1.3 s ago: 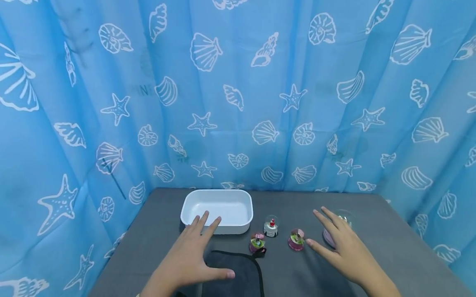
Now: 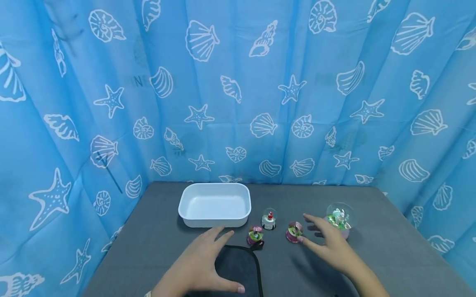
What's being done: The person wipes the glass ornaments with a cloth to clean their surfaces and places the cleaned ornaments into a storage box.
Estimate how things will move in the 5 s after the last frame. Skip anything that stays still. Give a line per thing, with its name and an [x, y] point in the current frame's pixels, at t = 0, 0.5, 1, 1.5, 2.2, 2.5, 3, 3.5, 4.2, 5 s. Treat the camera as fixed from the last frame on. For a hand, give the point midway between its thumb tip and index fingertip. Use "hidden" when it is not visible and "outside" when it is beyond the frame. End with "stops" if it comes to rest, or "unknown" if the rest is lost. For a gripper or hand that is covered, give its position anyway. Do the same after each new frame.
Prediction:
dark gray cloth with green lining: [234, 270] [234, 270] [234, 270] [234, 270] [237, 277] [237, 277] [239, 278] [239, 280] stops
left hand: [243, 255] [244, 264] [247, 270] [245, 271] [244, 272] [242, 274] [242, 276] [243, 280] [249, 281] [251, 284]
right hand: [304, 226] [303, 229] [304, 228] [302, 231] [300, 233] [300, 235] [299, 237] stops

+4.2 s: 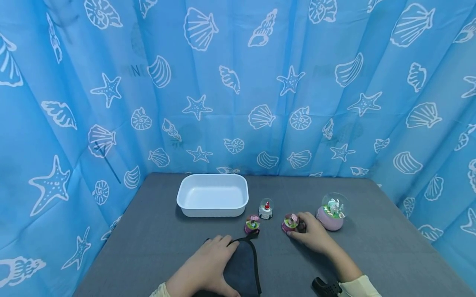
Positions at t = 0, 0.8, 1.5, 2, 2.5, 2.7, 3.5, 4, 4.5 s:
dark gray cloth with green lining: [238, 267] [239, 268] [240, 268] [242, 264] [242, 251] [242, 245] [241, 239] [239, 241] [238, 245]
small snow globe with pink base: [290, 223] [289, 224] [286, 222] [281, 223] [277, 229] [274, 232] [268, 243] [264, 244] [258, 245]
left hand: [246, 269] [248, 271] [247, 271] [248, 268] [247, 252] [246, 248] [247, 239] [249, 240] [251, 243]
right hand: [295, 227] [294, 228] [289, 225] [286, 227] [282, 232] [279, 234] [271, 244] [268, 245] [266, 244]

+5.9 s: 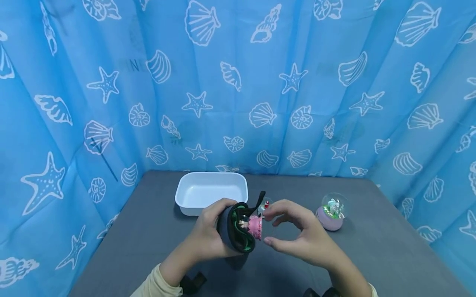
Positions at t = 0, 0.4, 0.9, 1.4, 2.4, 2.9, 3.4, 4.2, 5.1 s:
right hand: [270, 228] [264, 235] [262, 233] [261, 230] [263, 222] [260, 230] [260, 233] [266, 219] [260, 231]

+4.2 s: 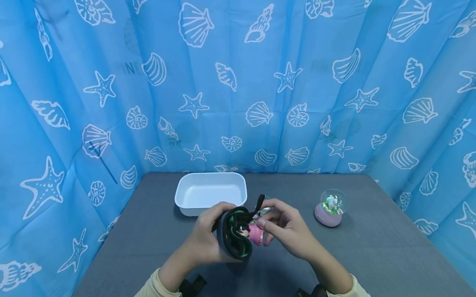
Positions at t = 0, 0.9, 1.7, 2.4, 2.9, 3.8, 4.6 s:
small snow globe with pink base: [250, 232] [244, 224] [246, 225] [247, 223] [264, 222] [266, 219] [260, 225]
left hand: [249, 230] [244, 222] [245, 226] [245, 225] [244, 225] [244, 222] [248, 227]
right hand: [264, 217] [257, 228] [260, 222] [261, 222] [270, 214] [267, 218] [261, 224]

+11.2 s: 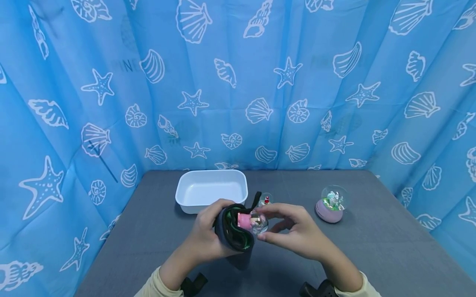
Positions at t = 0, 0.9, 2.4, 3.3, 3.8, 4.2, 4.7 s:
dark gray cloth with green lining: [234, 232] [235, 234] [234, 234] [236, 234] [236, 231] [233, 228] [223, 220]
small snow globe with pink base: [253, 223] [253, 226] [253, 223] [256, 221] [260, 219] [264, 217] [264, 216]
left hand: [248, 224] [250, 226] [249, 225] [250, 226] [249, 225] [246, 222] [236, 215]
right hand: [263, 223] [264, 221] [266, 220] [269, 216] [273, 213] stops

